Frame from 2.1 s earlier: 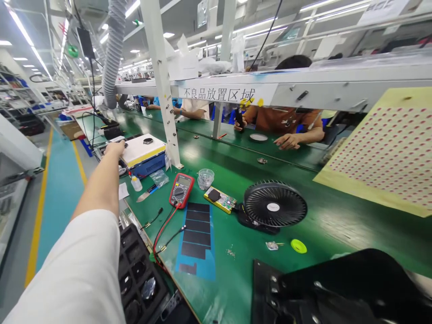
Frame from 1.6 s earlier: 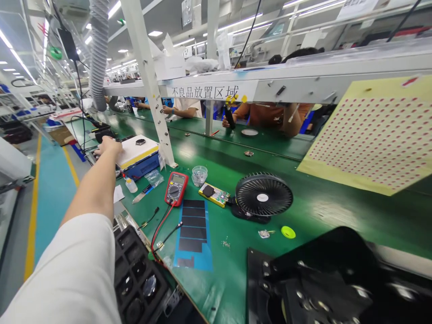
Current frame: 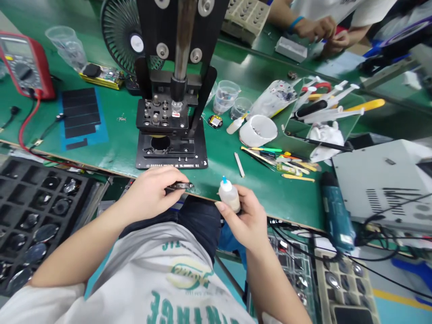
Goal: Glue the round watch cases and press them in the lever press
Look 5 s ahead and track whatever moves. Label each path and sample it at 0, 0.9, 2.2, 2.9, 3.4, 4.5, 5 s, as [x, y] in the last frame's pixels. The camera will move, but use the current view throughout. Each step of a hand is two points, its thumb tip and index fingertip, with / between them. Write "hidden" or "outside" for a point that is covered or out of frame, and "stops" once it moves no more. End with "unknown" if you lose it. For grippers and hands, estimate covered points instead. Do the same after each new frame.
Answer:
round black watch case: [180, 186] [180, 183] [188, 185] [177, 181] [175, 178] [189, 183] [191, 182]
glue bottle with blue nozzle: [229, 195] [220, 211] [254, 175] [231, 134] stops
flat metal pry tool: [239, 165] [239, 165] [239, 165] [235, 163] [238, 162] [211, 183] [221, 184]
left hand: [181, 186]/[187, 184] [183, 185]/[184, 183] [181, 188]/[184, 191] [183, 183]/[171, 178] [181, 179]/[172, 177] [193, 186]/[194, 181] [195, 186]/[198, 179]
right hand: [216, 201]/[224, 187] [209, 220]/[220, 200] [233, 180]/[252, 168] [240, 169]/[241, 168] [240, 171]/[237, 165] [219, 173]/[216, 173] [223, 173]/[220, 157]

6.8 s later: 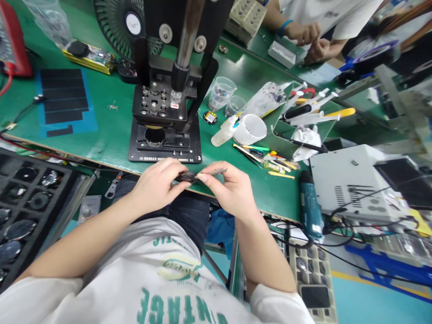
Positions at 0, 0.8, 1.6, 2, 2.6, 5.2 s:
round black watch case: [186, 176] [159, 136] [158, 135] [159, 135] [171, 134] [159, 133]
flat metal pry tool: [212, 173] hidden [185, 134] [187, 134] [207, 135] [207, 135]
left hand: [188, 180]/[187, 174] [161, 150]/[157, 131] [162, 149]/[153, 127] [161, 148]/[153, 130] [108, 129]/[19, 39] unknown
right hand: [198, 174]/[201, 176] [173, 132]/[171, 133] [197, 136]/[193, 142] [196, 138]/[193, 142] unknown

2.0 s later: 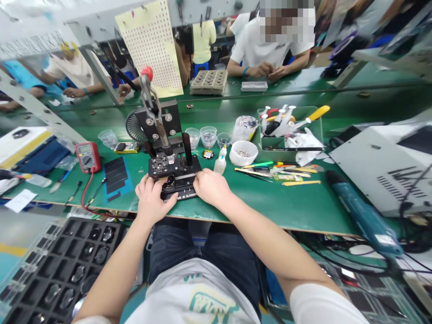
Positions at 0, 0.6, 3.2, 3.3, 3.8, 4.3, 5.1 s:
round black watch case: [169, 183] [164, 183] [170, 181] [166, 180] [198, 214] [197, 209] [198, 207]
flat metal pry tool: [186, 176] [183, 178] [183, 178] [183, 178] [183, 178] [231, 185] [202, 195]
metal press lever with red grip: [150, 97] [155, 94] [162, 91] [162, 91] [162, 91] hidden hidden
left hand: [174, 192]/[165, 180] [135, 189]/[109, 170] unknown
right hand: [196, 177]/[197, 180] [117, 49]/[127, 67] [178, 176]/[183, 177] [186, 178]/[190, 179] [202, 216]/[197, 207] [236, 192]/[237, 186] [215, 207]/[211, 197]

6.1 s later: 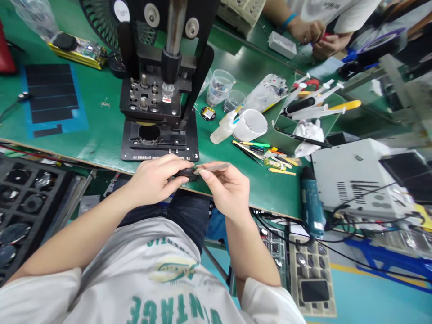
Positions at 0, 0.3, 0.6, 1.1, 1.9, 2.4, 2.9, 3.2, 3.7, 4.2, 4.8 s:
round black watch case: [188, 173] [187, 172] [187, 172] [186, 176] [186, 177] [180, 178] [181, 177] [184, 178] [197, 188] [194, 195] [190, 192]
flat metal pry tool: [212, 167] [209, 169] [209, 173] [227, 177] [235, 164] stops
left hand: [185, 177]/[191, 167] [185, 176]/[191, 166] [184, 178]/[186, 174] [184, 180]/[187, 175] [181, 178]/[186, 179] [179, 177]/[180, 181] [178, 178]/[177, 184] [185, 184]/[182, 181] [195, 206]/[194, 173] [191, 202]/[194, 187] [192, 211]/[185, 180]
right hand: [200, 170]/[202, 171] [198, 172]/[197, 171] [197, 174]/[195, 173] [213, 175]/[209, 169] [196, 184]/[186, 168] [192, 183]/[182, 174] [192, 180]/[185, 169] [194, 183]/[186, 170] [213, 204]/[204, 165] [200, 226]/[198, 181] [202, 217]/[194, 178]

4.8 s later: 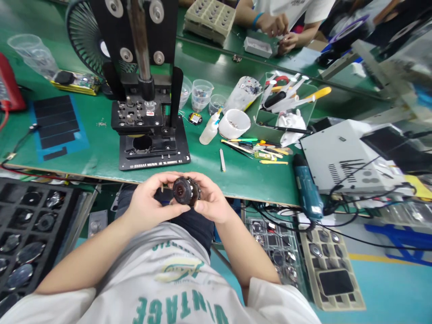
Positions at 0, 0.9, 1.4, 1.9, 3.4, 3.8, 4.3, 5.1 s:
round black watch case: [185, 191] [205, 160] hidden hidden hidden hidden hidden hidden
flat metal pry tool: [222, 160] [221, 157] [173, 150] [164, 142] [161, 146] [164, 145] stops
left hand: [186, 206]/[177, 180] [170, 226]/[172, 221] [175, 210]/[173, 206] [173, 204]/[170, 204] [167, 200]/[170, 202] stops
right hand: [193, 209]/[185, 176] [227, 161]/[226, 159] [187, 151]/[185, 149] [178, 145]/[173, 141] [171, 145]/[167, 143] [174, 144]/[170, 143] [172, 145]/[167, 143] [174, 143]/[185, 149]

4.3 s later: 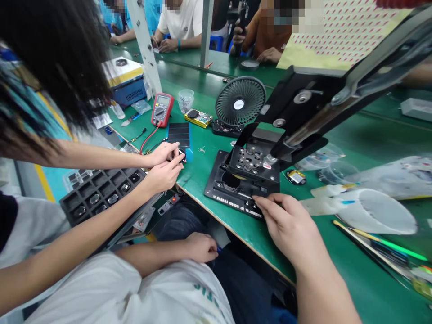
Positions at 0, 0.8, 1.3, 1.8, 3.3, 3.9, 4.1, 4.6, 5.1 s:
right hand: [263, 203]/[255, 197] [265, 201]/[273, 212] stops

